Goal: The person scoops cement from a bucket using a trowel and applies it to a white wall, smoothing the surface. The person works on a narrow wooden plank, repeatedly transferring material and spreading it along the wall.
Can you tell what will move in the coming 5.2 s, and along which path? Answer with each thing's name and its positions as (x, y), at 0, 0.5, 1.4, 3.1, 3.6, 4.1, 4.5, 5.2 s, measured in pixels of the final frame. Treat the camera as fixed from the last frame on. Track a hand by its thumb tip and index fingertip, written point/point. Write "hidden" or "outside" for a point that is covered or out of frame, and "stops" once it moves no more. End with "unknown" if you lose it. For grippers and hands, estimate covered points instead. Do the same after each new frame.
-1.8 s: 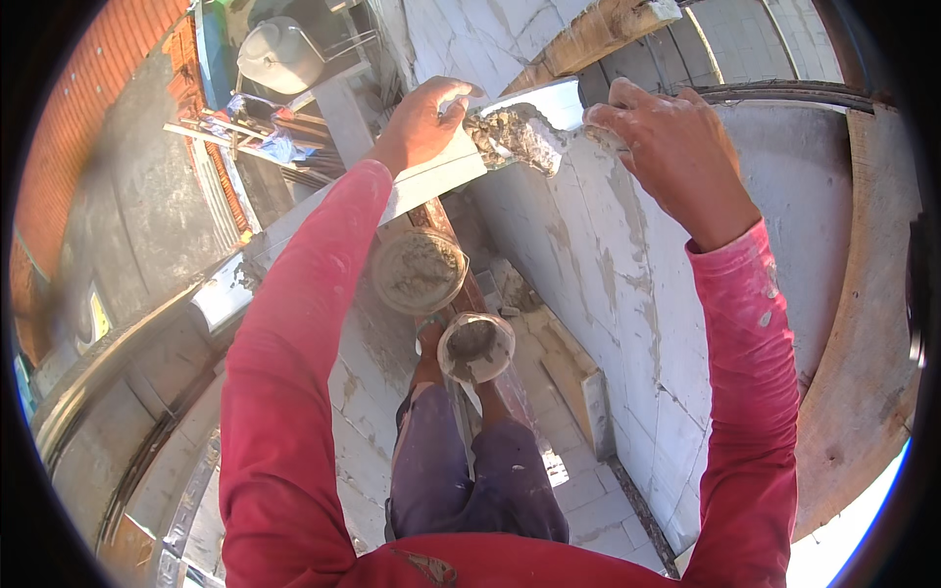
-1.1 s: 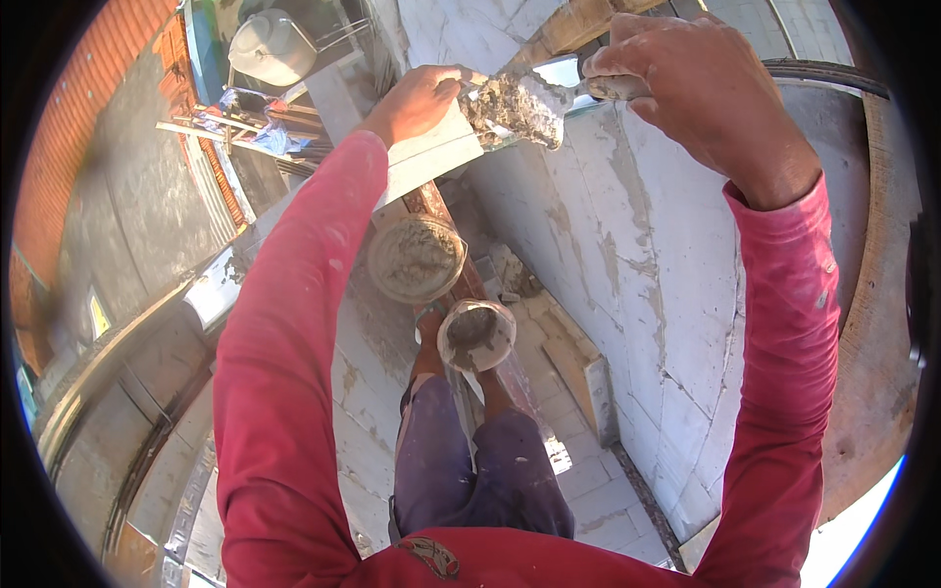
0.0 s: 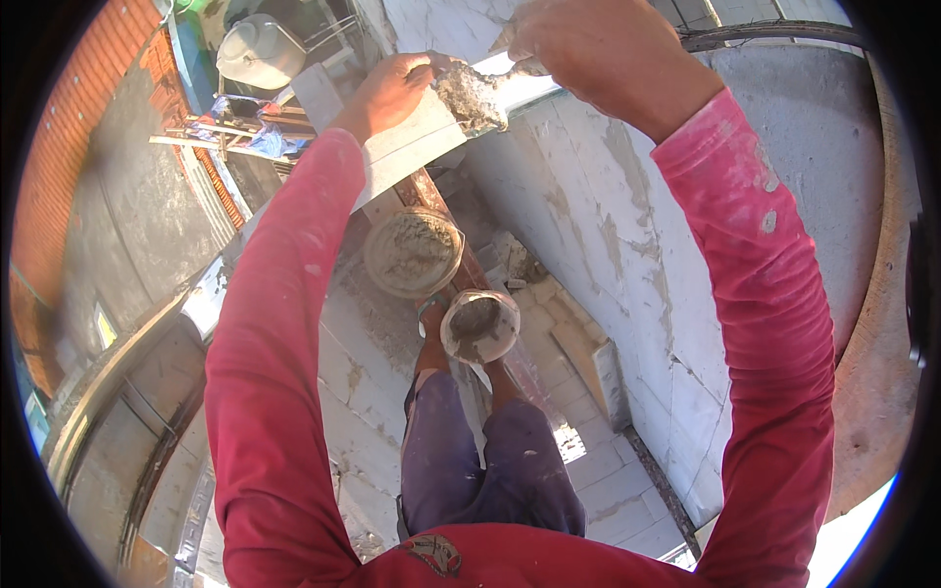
cement-covered steel trowel: (482, 93) (476, 89) (490, 86) (520, 345) (486, 326) (488, 343) (541, 281) (515, 157)
left hand: (429, 72)/(437, 65) (425, 71)/(429, 70) (433, 66)/(433, 61) (451, 94)/(451, 65) unknown
right hand: (563, 36)/(563, 39) (536, 34)/(537, 32) (562, 31)/(558, 29) (541, 388)/(546, 369) (480, 351)/(488, 340) (508, 367)/(503, 361) (562, 354)/(549, 325) (518, 255)/(522, 224)

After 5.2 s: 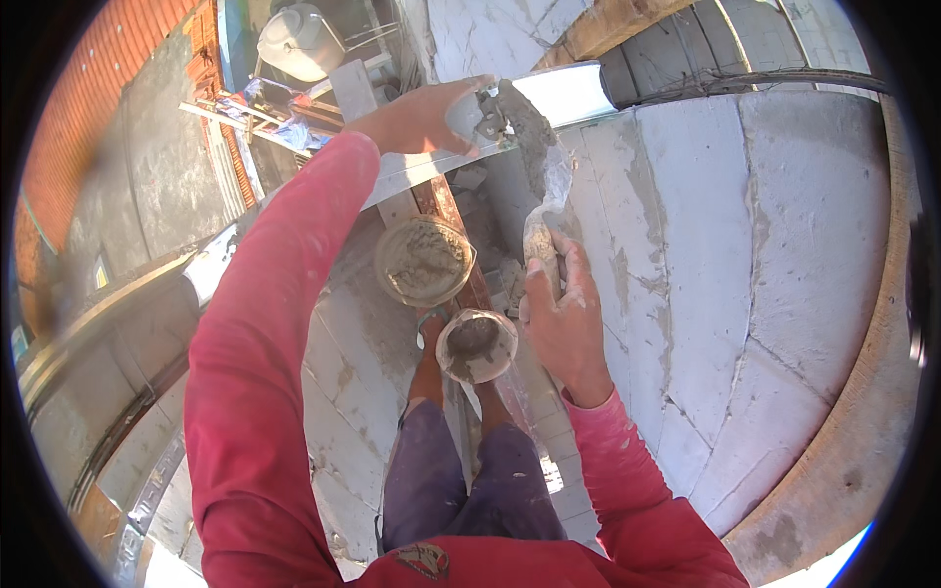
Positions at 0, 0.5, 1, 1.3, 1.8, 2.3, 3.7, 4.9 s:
cement-covered steel trowel: (547, 173) (556, 140) (536, 112) (550, 103) (576, 108) (550, 121) (555, 120) (549, 103)
right hand: (537, 268)/(544, 239) (667, 166)/(641, 136) (636, 97)/(603, 75) (662, 85)/(627, 57) (686, 114)/(654, 78) (659, 107)/(632, 98) (669, 122)/(636, 91) (687, 86)/(679, 82)

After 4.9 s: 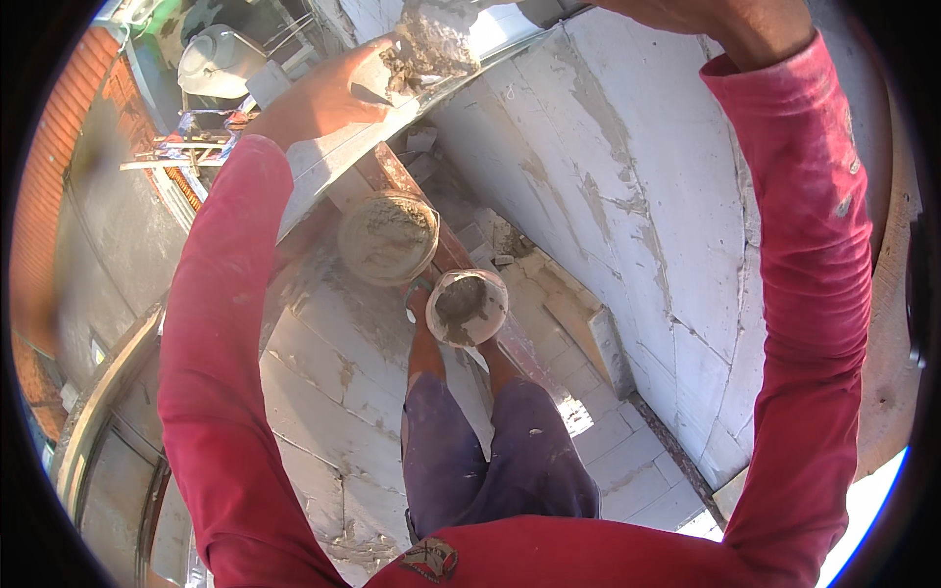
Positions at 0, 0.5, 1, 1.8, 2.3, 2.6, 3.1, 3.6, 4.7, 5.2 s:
cement-covered steel trowel: (444, 41) (424, 55) (434, 61) (434, 66) (423, 64) (427, 61) (600, 141) (515, 210) (509, 255) (527, 279)
left hand: (377, 111)/(380, 41) (361, 110)/(358, 45) (356, 108)/(361, 48) (356, 107)/(360, 44) (345, 111)/(348, 45) (365, 109)/(363, 41) (420, 94)/(393, 23) (426, 90)/(411, 17) (435, 89)/(430, 13) (389, 70)/(355, 32)
right hand: outside (534, 2)/outside (548, 23)/(552, 8) (554, 51)/(559, 16) (552, 64)/(563, 17) (564, 71)/(579, 18) (597, 272)/(579, 235) (509, 270)/(493, 266) (509, 302)/(500, 302) (527, 319)/(522, 323)

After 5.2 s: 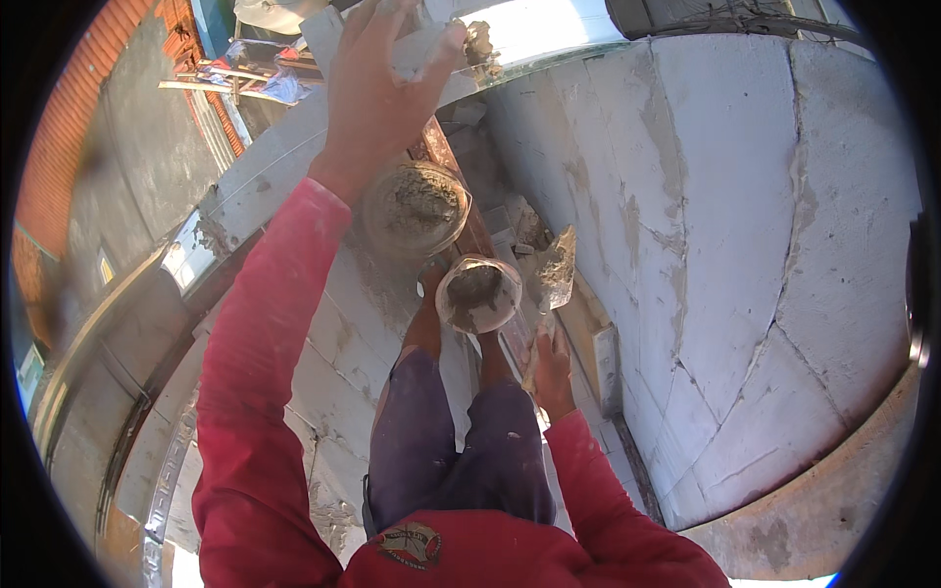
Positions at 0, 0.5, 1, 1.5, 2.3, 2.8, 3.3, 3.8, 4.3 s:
cement-covered steel trowel: (551, 287) (542, 324) (552, 335) (500, 301) (481, 295) (502, 318) (597, 190) (539, 120) (569, 74)
left hand: (459, 41)/outside (505, 99)/(503, 82) (525, 64)/(528, 48) (459, 266)/(452, 252) (440, 306)/(431, 283) (446, 293)/(439, 274) (408, 105)/(400, 86) (434, 125)/(425, 108) (441, 128)/(440, 96)
right hand: (541, 328)/(535, 330) (534, 361)/(532, 360) (545, 369)/(543, 372) (503, 333)/(513, 316) (478, 327)/(484, 313) (523, 348)/(517, 335) (573, 334)/(578, 272) (504, 236)/(531, 187) (704, 138)/(687, 98)

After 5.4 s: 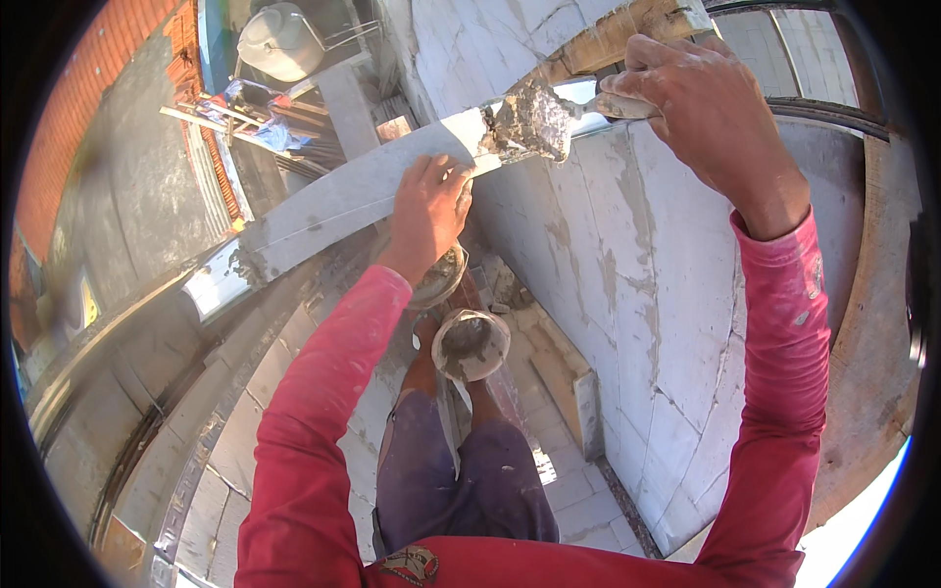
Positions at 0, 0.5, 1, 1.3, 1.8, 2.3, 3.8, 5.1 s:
cement-covered steel trowel: (550, 118) (540, 127) (535, 122) (502, 114) (543, 121) (534, 124) (520, 109) (537, 121)
left hand: (465, 196)/(469, 169) (467, 191)/(471, 169) (465, 184)/(469, 168) (428, 181)/(436, 166) (475, 183)/(478, 165) (470, 181)/(475, 165) (455, 185)/(461, 168) (460, 182)/(468, 166)
right hand: (650, 101)/(621, 86) (611, 91)/(608, 92) (595, 74)/(594, 73) (580, 62)/(580, 60) (604, 72)/(599, 67) (592, 72)/(589, 69) (600, 70)/(591, 64) (610, 86)/(593, 73)

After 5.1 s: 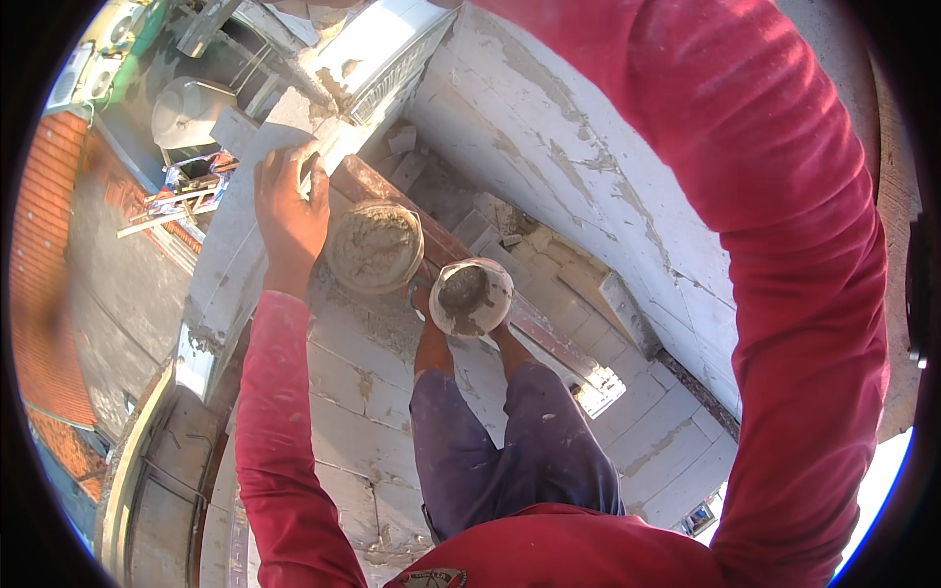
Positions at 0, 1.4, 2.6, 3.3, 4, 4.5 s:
cement-covered steel trowel: (312, 65) (312, 73) (500, 319) (474, 303) (484, 313) (485, 221)
left hand: (317, 164)/(313, 145) (316, 165)/(313, 145) (360, 226)/(339, 209) (445, 317)/(430, 296) (429, 320)/(426, 299) (403, 291)/(395, 273)
right hand: outside outside (524, 351)/(525, 331) (477, 331)/(482, 319) (513, 327)/(505, 326) (526, 304)/(511, 269)

